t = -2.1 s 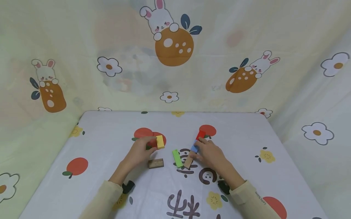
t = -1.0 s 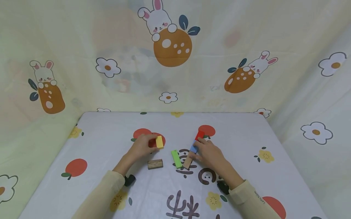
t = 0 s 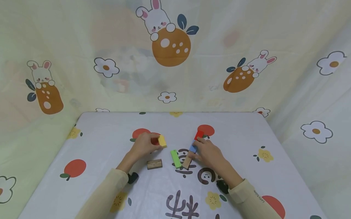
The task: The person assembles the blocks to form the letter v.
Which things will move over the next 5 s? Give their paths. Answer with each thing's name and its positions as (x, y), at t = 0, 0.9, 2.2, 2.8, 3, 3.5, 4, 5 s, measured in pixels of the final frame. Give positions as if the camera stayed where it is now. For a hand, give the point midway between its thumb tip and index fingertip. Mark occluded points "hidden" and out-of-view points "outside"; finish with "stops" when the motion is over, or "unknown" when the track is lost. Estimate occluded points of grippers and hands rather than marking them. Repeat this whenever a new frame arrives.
yellow block: (162, 141) (169, 143) stops
left hand: (168, 141) (174, 142) stops

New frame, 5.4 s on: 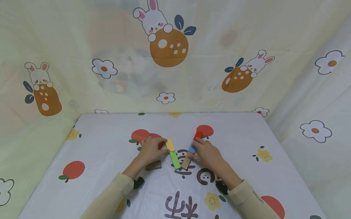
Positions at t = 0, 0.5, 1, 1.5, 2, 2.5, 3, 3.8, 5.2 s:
dark brown wooden block: (154, 165) (154, 165) (154, 165) (154, 165) (154, 165) (153, 165) (153, 165) (152, 160) (150, 144)
left hand: (174, 144) (175, 144) (175, 144) (170, 145) (163, 155) (162, 162) (160, 164) (158, 158) (157, 144)

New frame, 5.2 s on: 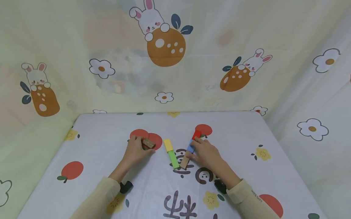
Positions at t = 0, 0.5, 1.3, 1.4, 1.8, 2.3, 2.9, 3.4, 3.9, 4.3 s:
dark brown wooden block: (149, 144) (148, 142) (154, 136) (155, 136) (158, 136) (158, 136) (159, 136) (160, 136) stops
left hand: (156, 144) (155, 141) (160, 135) (161, 135) (163, 134) (165, 132) (164, 133) (165, 134) stops

